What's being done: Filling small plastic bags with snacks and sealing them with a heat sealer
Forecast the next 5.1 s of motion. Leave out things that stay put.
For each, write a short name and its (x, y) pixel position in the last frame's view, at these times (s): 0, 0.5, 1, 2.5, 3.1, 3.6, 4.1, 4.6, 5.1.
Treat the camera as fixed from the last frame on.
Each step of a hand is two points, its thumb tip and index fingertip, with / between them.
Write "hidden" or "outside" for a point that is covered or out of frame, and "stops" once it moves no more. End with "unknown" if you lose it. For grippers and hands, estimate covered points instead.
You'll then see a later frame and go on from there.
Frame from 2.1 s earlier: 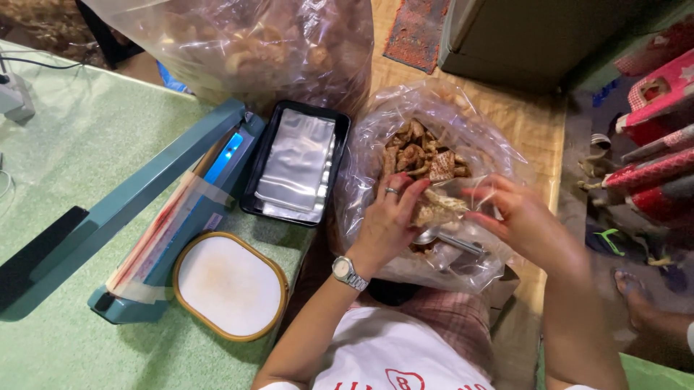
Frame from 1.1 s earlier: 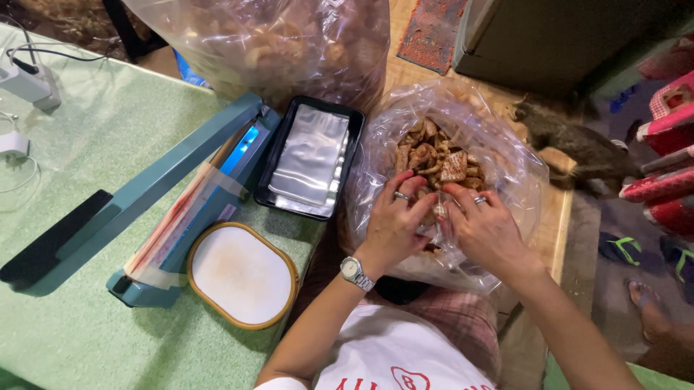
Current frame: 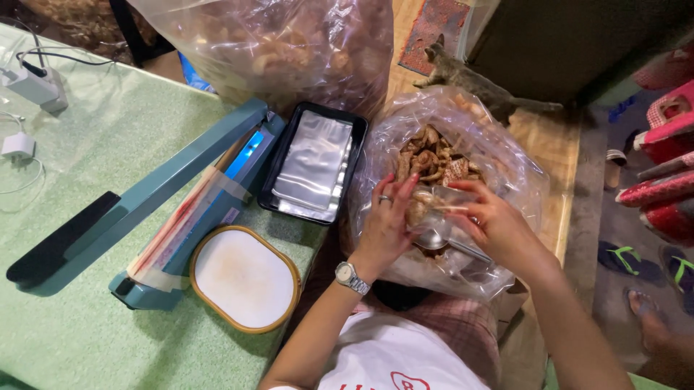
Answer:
small clear plastic snack bag: (434, 206) (433, 210) (450, 197) (451, 213) (444, 217) (439, 193) (445, 191) (415, 191) (334, 209)
left hand: (422, 231)/(418, 177) (408, 228)/(416, 177) (442, 234)/(426, 182) (436, 238)/(427, 185) (454, 250)/(442, 182) (450, 209)/(441, 191) (456, 239)/(414, 178) (428, 227)/(396, 181) (369, 253)/(296, 187)
right hand: (450, 220)/(452, 223) (455, 214)/(450, 200) (484, 215)/(483, 212) (500, 237)/(503, 215) (469, 206)/(448, 200) (434, 241)/(469, 169) (455, 220)/(448, 187) (426, 230)/(422, 192) (365, 250)/(352, 177)

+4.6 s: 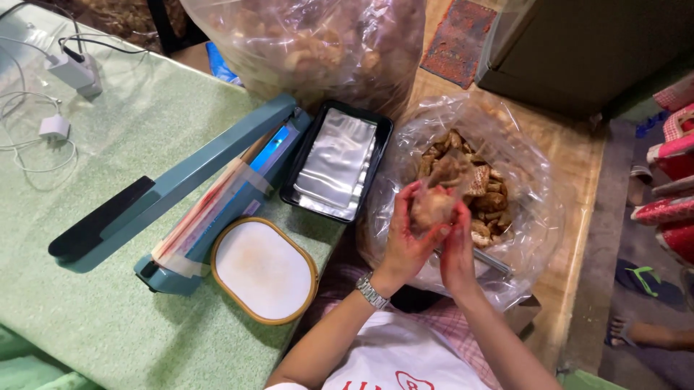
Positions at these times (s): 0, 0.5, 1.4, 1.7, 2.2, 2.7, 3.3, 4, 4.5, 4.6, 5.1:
small clear plastic snack bag: (441, 193) (366, 203) (238, 237) (247, 233) (240, 245) (250, 252) (236, 231) (239, 226) (268, 228) (269, 227) (260, 230)
teal heat sealer: (210, 198) (210, 198) (210, 198) (210, 198) (210, 198) (210, 198) (210, 198) (199, 188) (231, 177) (233, 176) (236, 178)
left hand: (453, 229)/(422, 181) (395, 251)/(326, 182) (247, 278)/(211, 219) (229, 235)/(226, 219) (213, 239)/(214, 241) (204, 235)/(198, 245) (181, 220)/(173, 225) (181, 216)/(187, 201) (184, 215)/(196, 208) stops
right hand: (451, 233)/(447, 195) (392, 248)/(379, 176) (277, 228)/(236, 214) (246, 234)/(244, 202) (247, 222)/(246, 221) (239, 205)/(248, 200) (216, 188)/(220, 186) (176, 174)/(181, 174) (110, 213)/(99, 179) (110, 213)/(104, 178) (111, 213)/(107, 183)

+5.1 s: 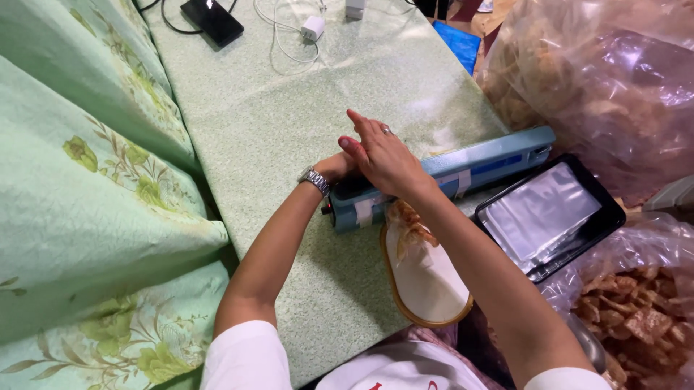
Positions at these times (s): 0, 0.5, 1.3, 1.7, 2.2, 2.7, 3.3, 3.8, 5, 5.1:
small clear plastic snack bag: (410, 225) (410, 225) (401, 220) (402, 214) (489, 244) (613, 318) hidden hidden hidden hidden
small clear plastic snack bag: (543, 211) (543, 211) (543, 211) (543, 211) (543, 211) (543, 211) (543, 211) (531, 221) (607, 317) (618, 315)
metal scoop: (587, 346) (587, 346) (587, 346) (587, 346) (587, 346) (587, 346) (587, 346) (587, 346) (564, 362) (581, 375)
teal heat sealer: (439, 178) (434, 182) (440, 185) (440, 182) (418, 183) stops
left hand: (361, 165)/(368, 166) (384, 151)/(369, 136) (383, 135)/(367, 136) (400, 132)/(372, 139) (447, 264)/(427, 201) (570, 339)/(573, 263) (517, 259)/(538, 250) (471, 241)/(482, 233) (606, 332)/(595, 321) (612, 336)/(604, 319)
right hand: (342, 142)/(349, 113) (399, 120)/(382, 100) (396, 209)/(404, 201) (399, 215)/(408, 196) (478, 286)/(499, 251) (585, 344)/(641, 345) (688, 269)/outside (494, 258)/(504, 254) outside outside

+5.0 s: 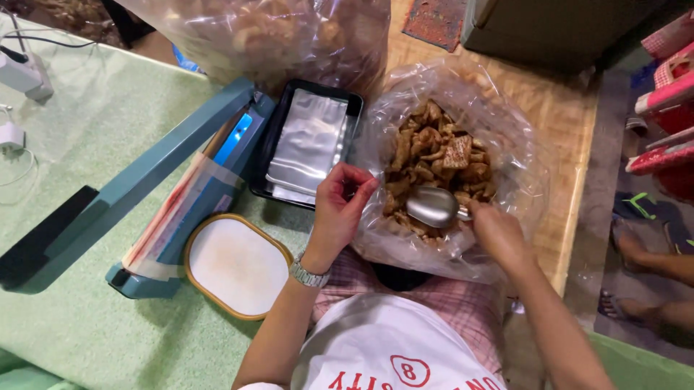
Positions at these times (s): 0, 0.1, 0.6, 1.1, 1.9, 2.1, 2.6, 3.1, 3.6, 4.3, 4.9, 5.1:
small clear plastic snack bag: (363, 173) (360, 168) (358, 168) (369, 171) (372, 164) (373, 163) (389, 158) (435, 176) (460, 192) (454, 185) (437, 187) (460, 185)
metal scoop: (436, 207) (447, 206) (439, 214) (417, 211) (415, 219) (412, 219) (446, 202) (470, 197) (477, 198) (433, 221) (433, 213) (433, 213)
left hand: (378, 182)/(369, 180) (377, 183)/(365, 176) (380, 183)/(365, 182) (377, 186)/(379, 180) (373, 187)/(379, 177) (375, 184)/(380, 177) (399, 183)/(404, 179) (433, 186)/(438, 175) (434, 189)/(437, 182) (442, 172)/(447, 163) (445, 168)/(439, 150) (444, 223)/(446, 168)
right hand: (471, 229)/(471, 215) (487, 219)/(482, 210) (469, 220)/(460, 208) (446, 235)/(437, 221) (447, 236)/(439, 224) (439, 235)/(432, 220) (480, 234)/(476, 216) (508, 227)/(506, 205) (530, 223)/(530, 216) (473, 240)/(471, 230) (453, 210)/(456, 206) (480, 193)/(478, 196)

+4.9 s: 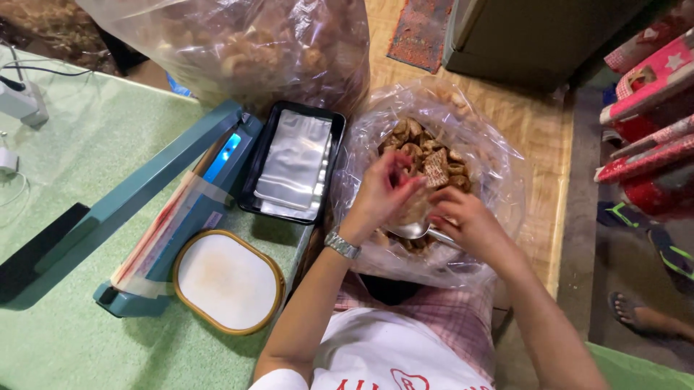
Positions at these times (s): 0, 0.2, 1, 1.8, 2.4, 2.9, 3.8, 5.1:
small clear plastic snack bag: (413, 200) (433, 197) (456, 199) (391, 179) (385, 183) (418, 195) (396, 181) (89, 304)
left hand: (420, 182)/(414, 165) (421, 234)/(421, 183) (439, 239)/(440, 194) (421, 216)/(382, 165) (411, 221)/(376, 172) (401, 215)/(392, 169) (408, 231)/(385, 172) (209, 266)/(171, 248)
right hand: (431, 222)/(433, 218) (452, 204)/(450, 207) (492, 207)/(463, 194) (451, 212)/(449, 210) (446, 210)/(444, 201) (465, 209)/(452, 198) (466, 178)/(448, 161) (227, 245)/(212, 217)

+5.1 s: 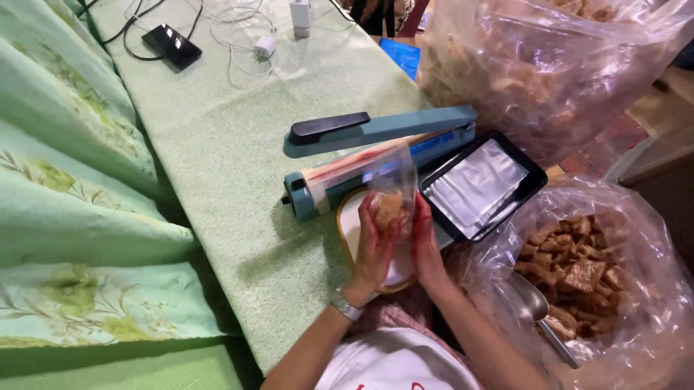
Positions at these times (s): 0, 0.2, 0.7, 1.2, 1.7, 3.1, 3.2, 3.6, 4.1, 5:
small clear plastic snack bag: (390, 197) (388, 193) (382, 199) (378, 202) (364, 217) (369, 207) (371, 208) (369, 205) stops
teal heat sealer: (377, 159) (377, 159) (377, 159) (377, 159) (377, 159) (389, 157) (390, 156) (389, 157) (388, 160) (392, 165)
left hand: (404, 223)/(377, 189) (392, 225)/(372, 188) (393, 192)/(393, 182) (381, 187)/(371, 195) (342, 182)/(329, 182) (326, 161)/(322, 170) (311, 161)/(306, 160) (325, 163)/(320, 157) (345, 158)/(337, 155) (342, 130)/(326, 142)
right hand: (424, 218)/(414, 188) (420, 222)/(405, 196) (396, 204)/(397, 191) (415, 193)/(418, 195) (385, 179)/(389, 177) (304, 125)/(308, 87) (305, 129)/(310, 91) (308, 125)/(312, 90) (329, 107)/(323, 78) (358, 198)/(364, 196)

